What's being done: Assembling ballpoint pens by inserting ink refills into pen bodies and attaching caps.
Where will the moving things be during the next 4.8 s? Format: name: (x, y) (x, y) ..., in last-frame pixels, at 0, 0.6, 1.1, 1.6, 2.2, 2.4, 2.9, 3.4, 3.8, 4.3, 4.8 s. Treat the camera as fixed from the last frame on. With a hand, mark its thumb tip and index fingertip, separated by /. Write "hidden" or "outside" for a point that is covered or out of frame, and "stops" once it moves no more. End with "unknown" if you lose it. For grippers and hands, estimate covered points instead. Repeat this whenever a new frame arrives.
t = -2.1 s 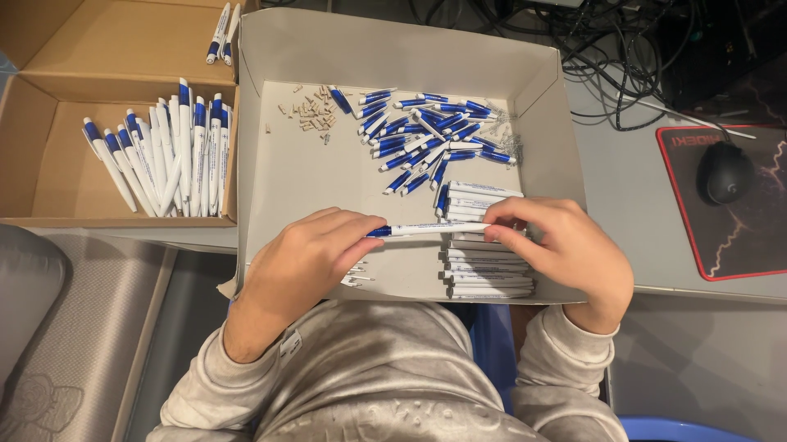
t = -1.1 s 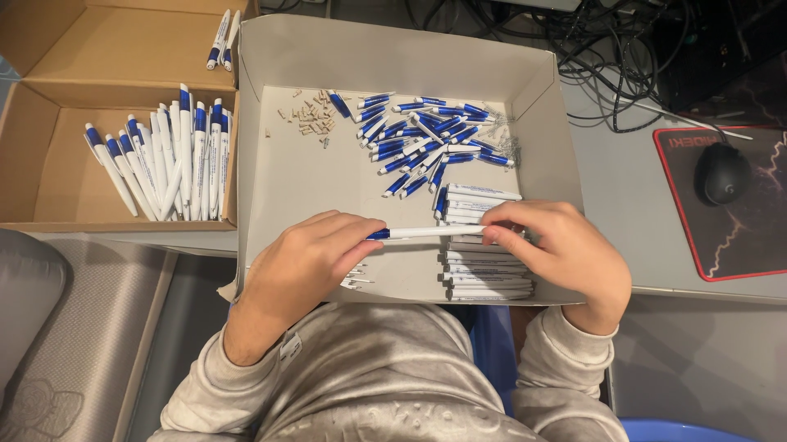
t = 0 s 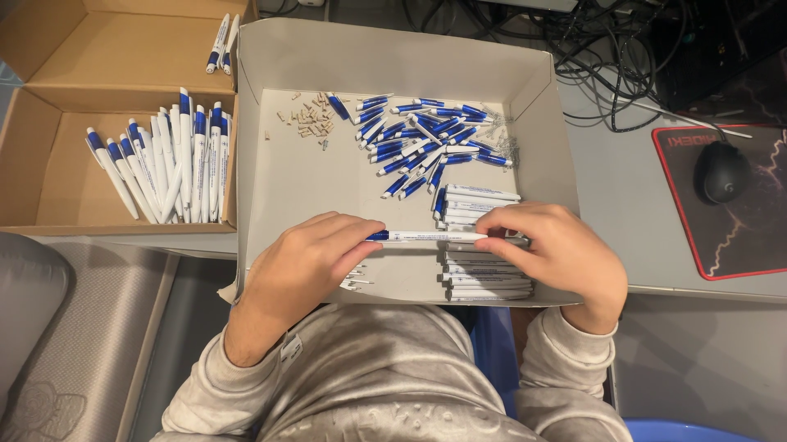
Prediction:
white pen with blue cap: (413, 236) (415, 232) (416, 233) (416, 234) (417, 234) (418, 237) (420, 241) (135, 107) (178, 132) (162, 159) (136, 203)
left hand: (372, 242)/(382, 229) (371, 244)/(382, 230) (372, 245)/(383, 230) (373, 242)/(386, 228) (372, 243)/(385, 229) (373, 245)/(387, 232) (376, 249)/(389, 234) (77, 116)/(76, 93) (183, 92)/(164, 70) (223, 137)/(194, 113) (324, 233)/(306, 233)

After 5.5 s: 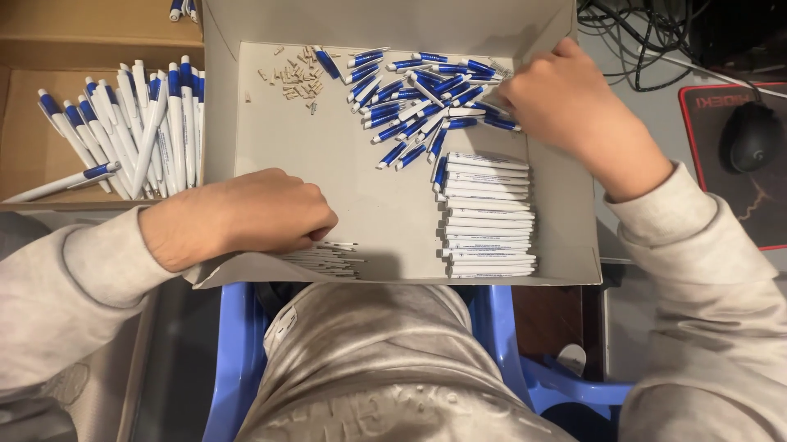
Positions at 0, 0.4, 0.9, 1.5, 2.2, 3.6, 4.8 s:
thin white ink refill: hidden (325, 228) (346, 207) (388, 201) (394, 207) (349, 190) (360, 188)
small metal spring: hidden hidden hidden (440, 169) (416, 200) (386, 177) (388, 177)
white pen barrel: hidden hidden hidden hidden hidden (484, 165) (466, 163)
left hand: (300, 225)/(291, 238) (303, 216)/(295, 225) (336, 208)/(316, 215) (378, 211)/(370, 211) (387, 216)/(388, 210) (350, 199)/(350, 197) (353, 197)/(352, 191)
right hand: (544, 98)/(531, 119) (554, 99)/(538, 113) (518, 88)/(528, 91) (449, 170)/(447, 165) (432, 200)/(430, 196) (485, 156)/(481, 166) (467, 168)/(453, 155)

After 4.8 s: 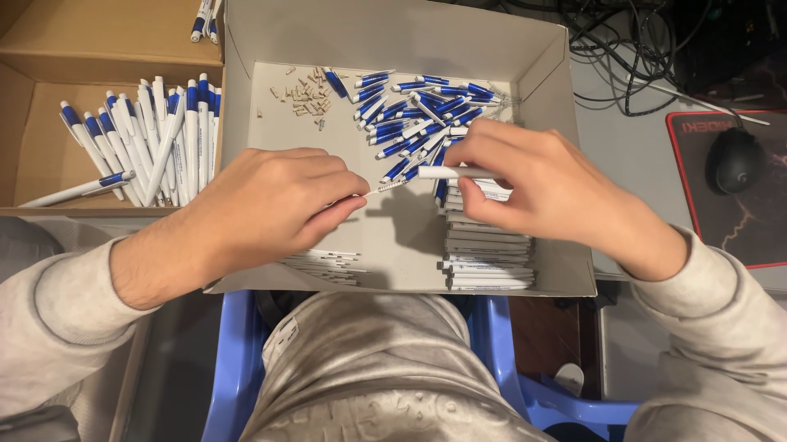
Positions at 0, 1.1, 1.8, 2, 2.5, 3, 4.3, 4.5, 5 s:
thin white ink refill: (364, 195) (376, 198) (394, 174) (394, 176) (397, 175) hidden hidden hidden hidden
white pen barrel: (465, 173) (447, 192) (427, 197) (427, 195) (426, 195) (423, 195) (420, 214) stops
small beige clicker piece: hidden hidden hidden hidden hidden hidden hidden (405, 180) (427, 205)
left hand: (358, 203)/(356, 199) (368, 206)/(366, 201) (391, 195)/(409, 158) (374, 157)/(383, 132) (376, 161)/(371, 153) (378, 174)/(386, 161) (355, 132)/(358, 132) (406, 180)/(408, 173) (420, 202)/(423, 208)
right hand: (465, 178)/(452, 166) (452, 195)/(436, 185) (424, 201)/(418, 188) (424, 200)/(422, 194) (422, 202)/(422, 196) (426, 204)/(420, 192) (423, 224)/(412, 219) (425, 223)/(410, 217) (423, 220)/(425, 223)

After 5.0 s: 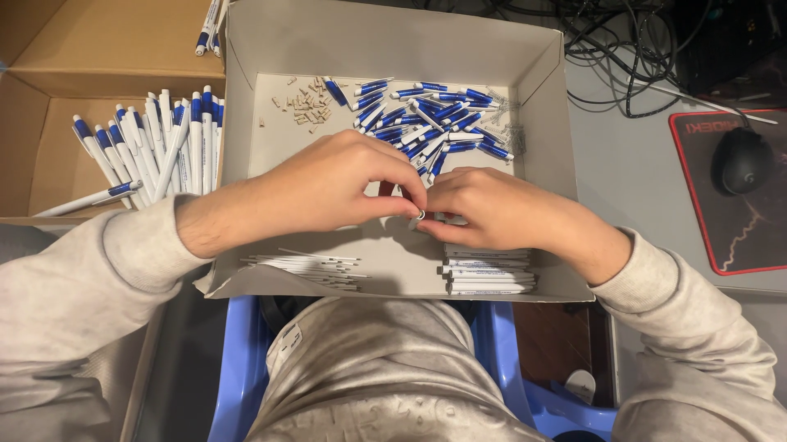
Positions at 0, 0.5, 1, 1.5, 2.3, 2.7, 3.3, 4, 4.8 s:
white pen barrel: (418, 219) (419, 220) (419, 222) (418, 222) (418, 221) (417, 222) (416, 221) (431, 192) (429, 201)
blue pen cap: hidden hidden hidden hidden (396, 175) (392, 169) (391, 175) (382, 143) (381, 186)
left hand: (415, 208)/(418, 214) (418, 210)/(418, 215) (418, 213)/(418, 216) (412, 225)/(417, 218) (385, 187)/(373, 173) (373, 170)/(367, 168) (378, 177)/(376, 163) (370, 155)/(372, 134) (380, 192)/(376, 177)
right hand: (420, 225)/(423, 228) (420, 227)/(430, 232) (421, 227)/(434, 233) (423, 229)/(424, 231) (417, 227)/(409, 228) (420, 226)/(408, 226) (416, 227)/(409, 231) (435, 203)/(431, 207) (429, 212)/(437, 208)

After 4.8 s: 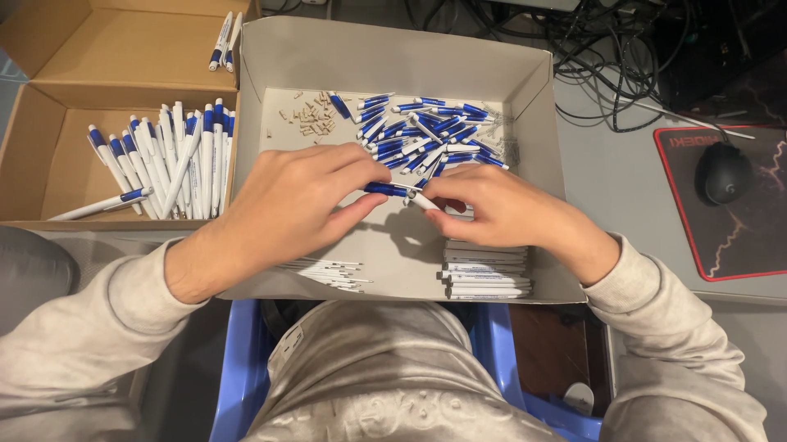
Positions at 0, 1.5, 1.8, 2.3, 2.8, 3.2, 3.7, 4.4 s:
white pen barrel: (429, 205) (434, 237) (440, 232) (437, 217) (440, 224) stops
blue pen cap: (385, 189) (385, 245) (386, 239) (372, 221) (378, 230) stops
left hand: (384, 195)/(380, 181) (387, 261)/(395, 233) (394, 253)/(413, 216) (368, 230)/(376, 214) (366, 237)/(384, 227) (371, 235)/(385, 224) stops
right hand: (430, 215)/(437, 213) (433, 246)/(431, 237) (434, 242)/(441, 234) (480, 224)/(468, 211) (481, 226)/(458, 218) (487, 223)/(465, 221) (486, 226)/(471, 215) (486, 230)/(472, 220)

